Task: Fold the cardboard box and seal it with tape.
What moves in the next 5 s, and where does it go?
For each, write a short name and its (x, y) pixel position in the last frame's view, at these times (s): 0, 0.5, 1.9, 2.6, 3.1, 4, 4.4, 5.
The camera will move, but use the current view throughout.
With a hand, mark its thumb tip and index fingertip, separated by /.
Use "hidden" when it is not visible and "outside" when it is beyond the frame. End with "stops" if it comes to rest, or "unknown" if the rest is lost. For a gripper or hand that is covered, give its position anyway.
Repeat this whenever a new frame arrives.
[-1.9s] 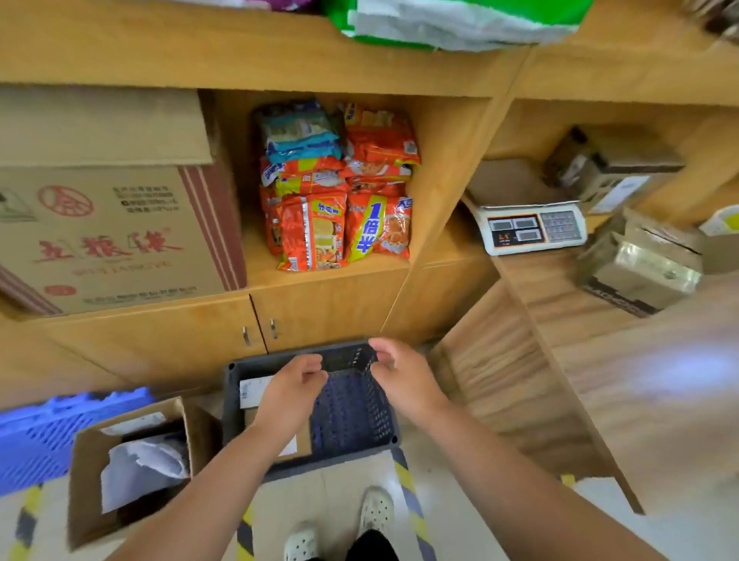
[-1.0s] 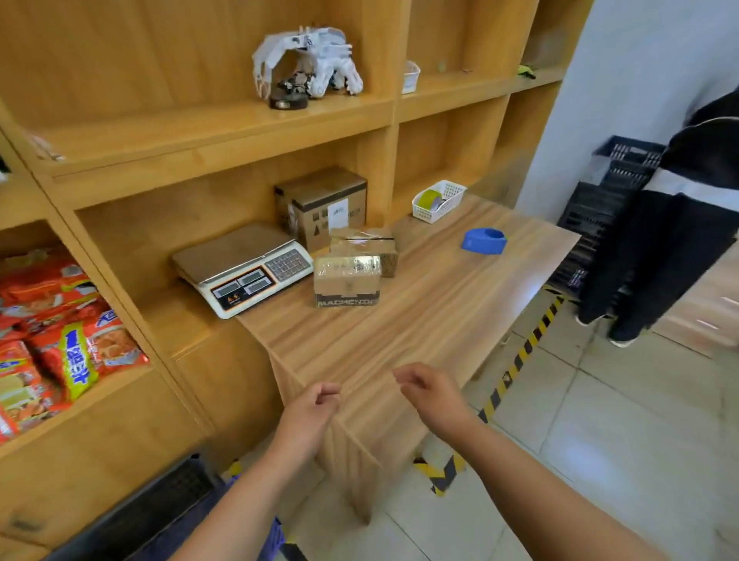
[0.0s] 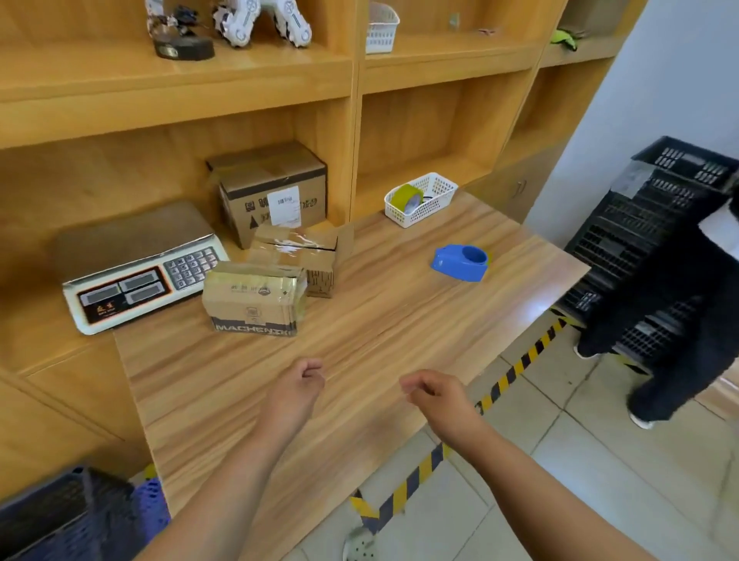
small cardboard box with torn label marks: (300, 257) (300, 257) (321, 251) (357, 284) (364, 314) (370, 307) (366, 307) (373, 308)
left hand: (320, 373)/(327, 364) (304, 297)/(304, 289) (369, 275)/(364, 275) (357, 308)/(353, 301) (334, 322)/(324, 323) (357, 287)/(343, 293) (402, 318)/(369, 306) (395, 321)/(351, 314)
right hand: (408, 386)/(396, 380) (390, 305)/(377, 302) (373, 256)/(368, 250) (390, 286)/(377, 287) (406, 288)/(391, 284) (377, 255)/(366, 254) (370, 243)/(369, 250) (369, 238)/(382, 251)

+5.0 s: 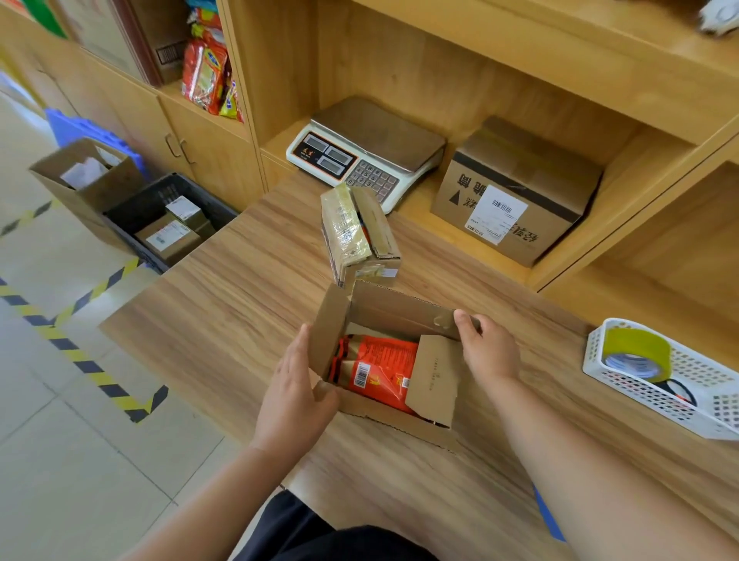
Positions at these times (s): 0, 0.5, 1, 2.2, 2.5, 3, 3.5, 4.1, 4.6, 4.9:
small cardboard box with torn label marks: (388, 364) (400, 364) (404, 376) (395, 364) (395, 365) (394, 364) (396, 358) (400, 359) (433, 339) (435, 335)
left hand: (331, 385)/(306, 320) (380, 390)/(363, 325) (348, 392)/(363, 316) (367, 338)/(329, 303) (363, 342)/(345, 334) (363, 341)/(343, 325) (352, 337)/(322, 321) (388, 372)/(373, 353) (415, 360)/(387, 313) (403, 357)/(406, 301)
right hand: (462, 309)/(462, 340) (457, 312)/(461, 343) (448, 345)/(450, 335) (438, 361)/(470, 350) (422, 351)/(456, 350) (425, 349)/(462, 340) (431, 349)/(457, 337) (431, 374)/(457, 388) (465, 342)/(472, 353) (471, 328)/(479, 313)

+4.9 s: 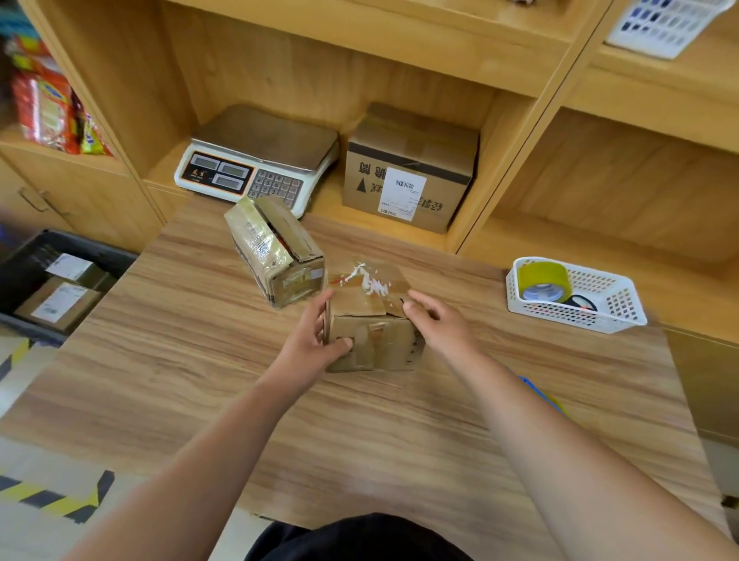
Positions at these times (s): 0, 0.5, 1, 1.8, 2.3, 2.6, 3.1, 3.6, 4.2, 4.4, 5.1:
small cardboard box with torn label marks: (372, 318) (387, 321) (397, 330) (394, 344) (392, 315) (393, 317) (382, 315) (388, 306) (393, 340) (392, 339) (360, 331)
left hand: (348, 348)/(336, 295) (359, 333)/(342, 278) (357, 365)/(351, 302) (366, 330)/(355, 297) (360, 321)/(344, 291) (359, 315)/(344, 292) (343, 302)/(348, 300) (344, 329)/(347, 322) (386, 337)/(390, 328) (383, 349)/(382, 322) (338, 342)/(352, 318)
right hand: (402, 302)/(406, 286) (403, 317)/(412, 297) (419, 289)/(422, 297) (430, 312)/(421, 287) (410, 313)/(425, 294) (414, 301)/(439, 306) (428, 301)/(419, 294) (413, 322)/(432, 293) (411, 348)/(418, 328) (412, 350)/(417, 328) (374, 337)/(414, 320)

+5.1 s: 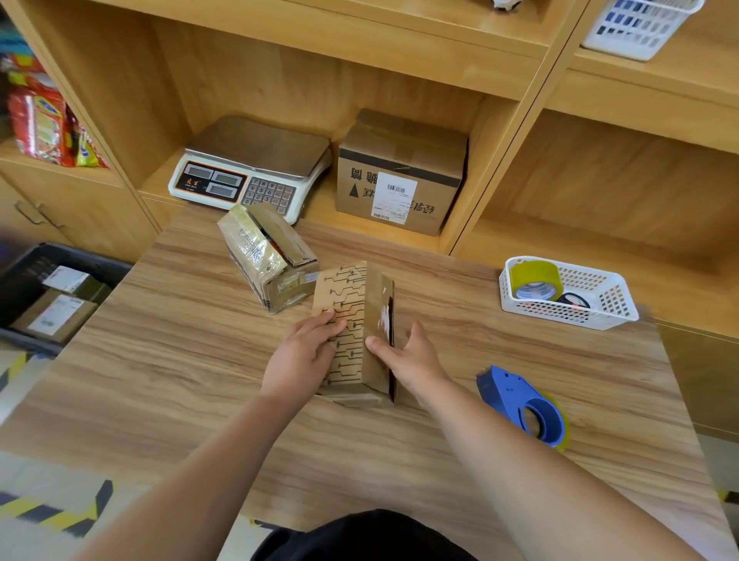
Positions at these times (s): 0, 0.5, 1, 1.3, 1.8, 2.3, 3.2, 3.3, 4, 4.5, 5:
small cardboard box with torn label marks: (353, 332) (336, 333) (376, 328) (371, 335) (370, 348) (386, 365) (390, 372) (387, 374) (375, 371) stops
blue tape dispenser: (523, 407) (523, 407) (523, 407) (523, 407) (523, 407) (523, 407) (520, 412) (521, 412) (539, 406) (518, 365) (495, 369)
left hand: (332, 343)/(345, 319) (332, 346)/(312, 327) (346, 311)/(347, 318) (338, 356)/(344, 337) (331, 382)/(336, 353) (324, 370)/(353, 340) (411, 422)/(410, 354) (397, 413)/(408, 354) (368, 412)/(399, 355) (446, 373)/(432, 306) (435, 359)/(437, 305)
right hand: (367, 337)/(407, 320) (360, 359)/(368, 333) (395, 321)/(402, 305) (407, 374)/(413, 324) (395, 384)/(416, 350) (420, 404)/(433, 388) (508, 401)/(525, 397) (505, 404)/(527, 394) (518, 414)/(529, 388) (516, 396)/(527, 369) (498, 403)/(503, 381)

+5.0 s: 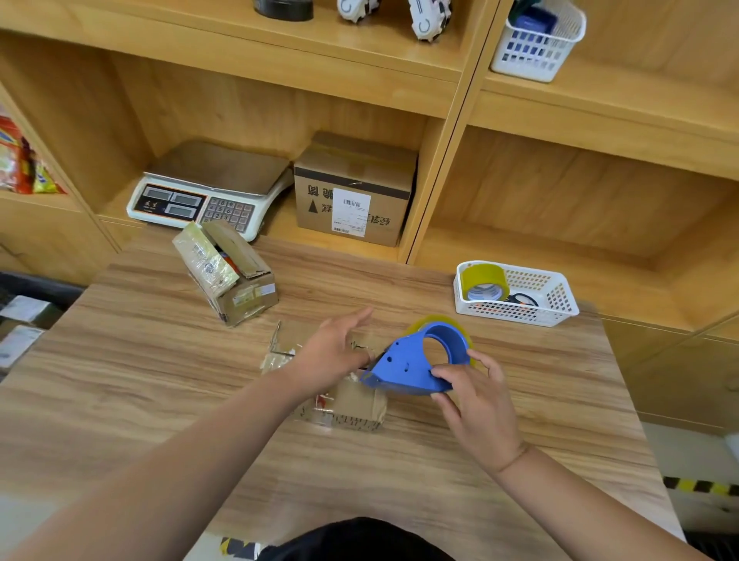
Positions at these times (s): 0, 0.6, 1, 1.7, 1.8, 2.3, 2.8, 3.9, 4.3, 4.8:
blue tape dispenser: (420, 357) (405, 363) (400, 362) (432, 362) (432, 365) (417, 355) (423, 338) (471, 359) (478, 365) (479, 370)
strip of clear tape: hidden hidden hidden (338, 339) (339, 338) (343, 335) (384, 322) (392, 341) (402, 345) (391, 338)
left hand: (372, 355)/(373, 304) (359, 336)/(360, 338) (348, 338)/(353, 341) (290, 317)/(290, 321) (286, 318)/(286, 322) (301, 311)/(303, 316) (357, 310)/(365, 320) (377, 321)/(383, 329) (391, 316)/(396, 321) (377, 304)/(387, 309)
right hand: (435, 394)/(433, 370) (434, 377)/(421, 347) (404, 401)/(409, 341) (443, 392)/(438, 350) (444, 395)/(439, 354) (443, 397)/(444, 360) (424, 358)/(440, 321) (468, 372)/(469, 336) (468, 380)/(466, 346) (424, 339)/(424, 323)

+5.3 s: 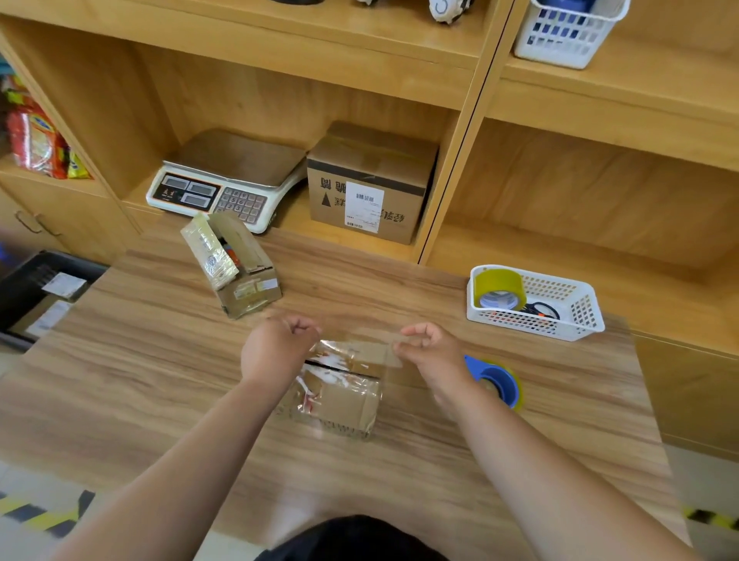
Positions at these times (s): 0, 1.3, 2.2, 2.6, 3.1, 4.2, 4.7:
left hand: (318, 327)/(322, 330) (324, 324)/(328, 333) (321, 333)/(325, 342) (326, 329)/(327, 339) (329, 344)/(321, 351) (347, 362)/(332, 341) (345, 367)/(331, 342)

